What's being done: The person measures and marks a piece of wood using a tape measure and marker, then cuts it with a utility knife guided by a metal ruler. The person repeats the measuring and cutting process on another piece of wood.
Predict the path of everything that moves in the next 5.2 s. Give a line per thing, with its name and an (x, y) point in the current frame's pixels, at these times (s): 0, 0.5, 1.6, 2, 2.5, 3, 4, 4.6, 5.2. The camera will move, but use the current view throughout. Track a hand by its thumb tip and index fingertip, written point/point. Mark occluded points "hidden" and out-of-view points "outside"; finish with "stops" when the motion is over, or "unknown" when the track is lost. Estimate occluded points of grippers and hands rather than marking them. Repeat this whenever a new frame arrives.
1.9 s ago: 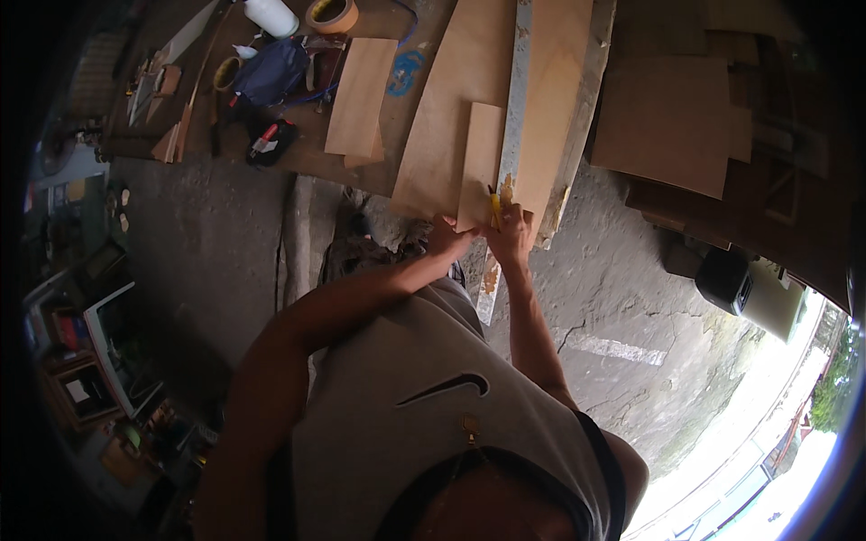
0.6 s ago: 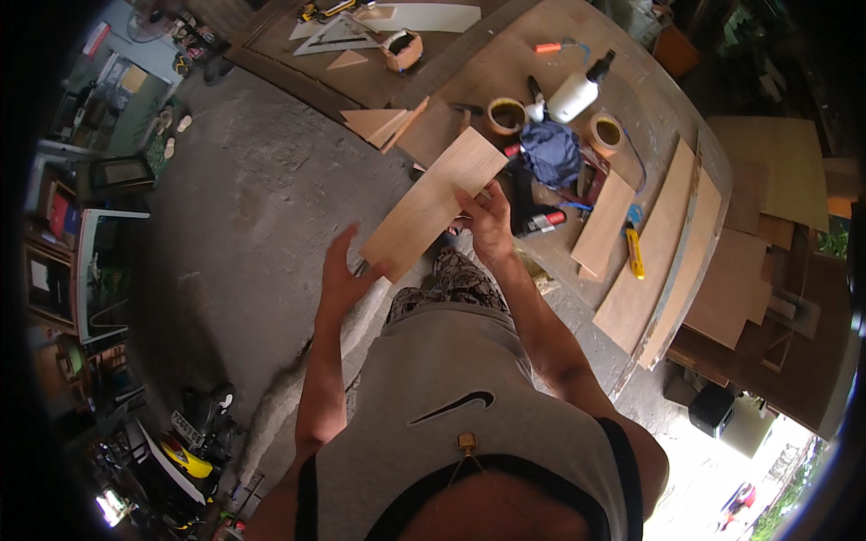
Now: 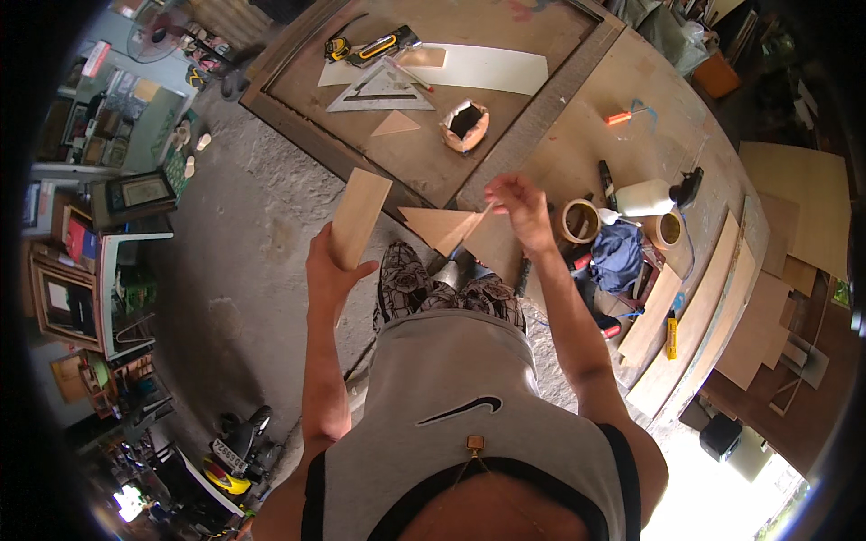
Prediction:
rectangular plywood strip: (359, 216) (308, 152) (300, 74) (387, 94) (437, 220) (455, 301) (488, 238) (461, 217) (485, 247)
metal triangular speed square: (383, 89) (383, 89) (369, 126) (461, 194) (531, 234) (554, 300) (534, 328) (466, 286) (460, 282)
left hand: (374, 266)/(332, 225) (304, 188)/(290, 153) (296, 70)/(301, 49) (376, 81)/(385, 64) (473, 202)/(480, 176) (517, 296)/(506, 271) (495, 227)/(491, 200) (490, 214)/(501, 185) (527, 260)/(563, 249)
right hand: (492, 190)/(488, 185) (377, 146)/(388, 141) (378, 109)/(397, 81) (491, 203)/(518, 193) (517, 276)/(579, 290) (541, 322)/(586, 342) (567, 355)/(570, 336) (500, 303)/(506, 292) (509, 321)/(511, 306)

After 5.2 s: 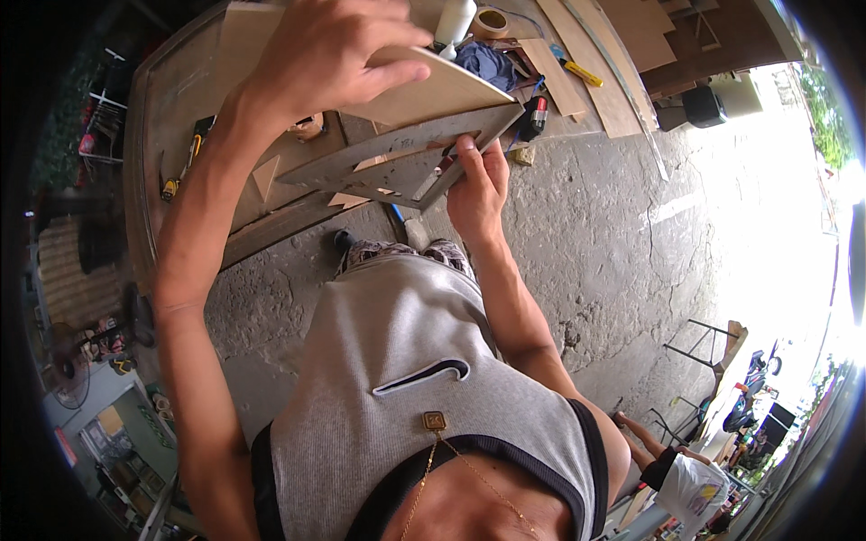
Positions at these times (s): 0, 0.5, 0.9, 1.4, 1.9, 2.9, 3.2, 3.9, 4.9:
rectangular plywood strip: (392, 88) (539, 51) (557, 82) (594, 204) (665, 225) (710, 87) (712, 72) (695, 65) (481, 96)
metal triangular speed square: (413, 160) (461, 125) (507, 181) (544, 260) (617, 190) (689, 59) (692, 51) (684, 59) (488, 176)
left hand: (421, 66)/(430, 36) (405, 166)/(449, 100) (488, 191)/(528, 138) (528, 240)/(557, 233) (584, 104)/(623, 157) (688, 69)/(682, 60) (695, 63)/(688, 52) (679, 66)/(668, 48) (519, 189)/(502, 187)
right hand: (468, 137)/(457, 132) (547, 136)/(535, 124) (564, 190)/(551, 176) (566, 306)/(598, 270) (633, 263)/(626, 252) (705, 100)/(696, 92) (705, 92)/(696, 84) (703, 90)/(693, 79) (574, 86)/(571, 81)

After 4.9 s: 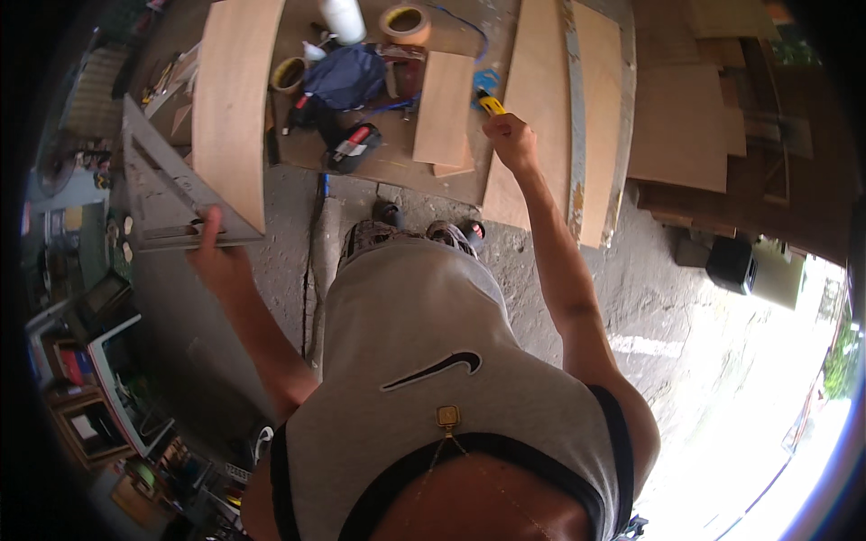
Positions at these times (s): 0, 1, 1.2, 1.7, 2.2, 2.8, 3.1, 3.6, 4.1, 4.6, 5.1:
rectangular plywood strip: (233, 115) (105, 227) (101, 205) (110, 194) (118, 189) (142, 141) (153, 125) (175, 95) (250, 44) (275, 18) (276, 25)
metal triangular speed square: (173, 196) (87, 290) (81, 268) (89, 260) (93, 260) (100, 217) (108, 199) (122, 153) (163, 99) (181, 76) (182, 76)
yellow utility knife: (495, 110) (495, 110) (495, 110) (495, 110) (495, 110) (495, 110) (495, 110) (495, 110) (511, 101) (299, 43) (286, 41)
left hand: (214, 216)/(207, 207) (108, 277)/(99, 281) (104, 251)/(96, 256) (113, 246)/(104, 252) (121, 242)/(108, 249) (131, 196)/(117, 197) (141, 178)/(129, 177) (157, 148)/(141, 147) (216, 98)/(193, 88) (238, 73)/(215, 80) (245, 76)/(223, 84)
right hand: (480, 129)/(486, 122) (549, 131)/(554, 121) (559, 136)/(566, 126) (585, 144)/(595, 131) (614, 147)/(626, 130) (669, 158)/(690, 132) (695, 167)/(723, 136) (702, 107)/(750, 65) (503, 117)/(514, 100) (326, 64)/(337, 60) (308, 80)/(316, 35)

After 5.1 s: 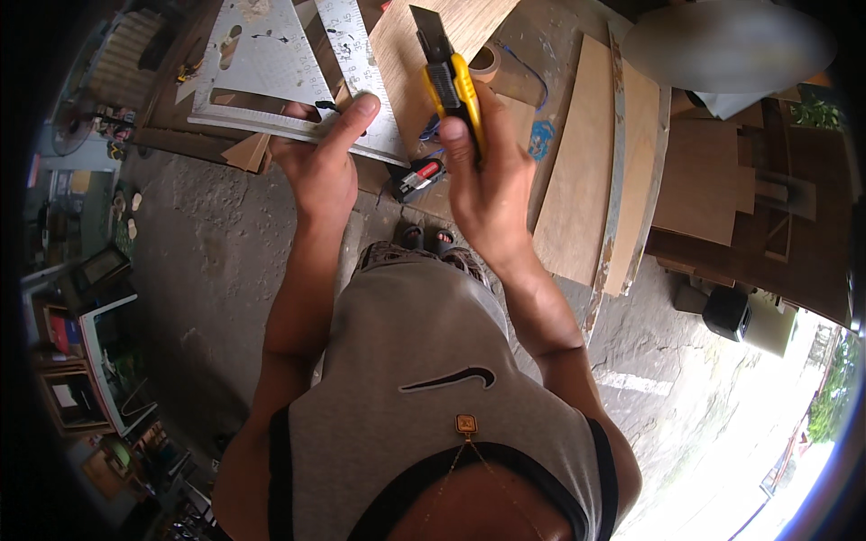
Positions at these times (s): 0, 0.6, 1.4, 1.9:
rectangular plywood strip: (413, 54) (431, 39) (432, 11) (395, 18)
metal triangular speed square: (287, 74) (286, 69) (266, 42) (262, 32)
yellow utility knife: (453, 92) (409, 91) (419, 61) (419, 181)
left hand: (368, 100)/(336, 100) (365, 92)/(341, 82) (360, 62)/(329, 46) (336, 48)/(313, 37)
right hand: (443, 129)/(460, 85) (433, 156)/(429, 87) (457, 143)/(446, 49) (461, 218)/(441, 157)

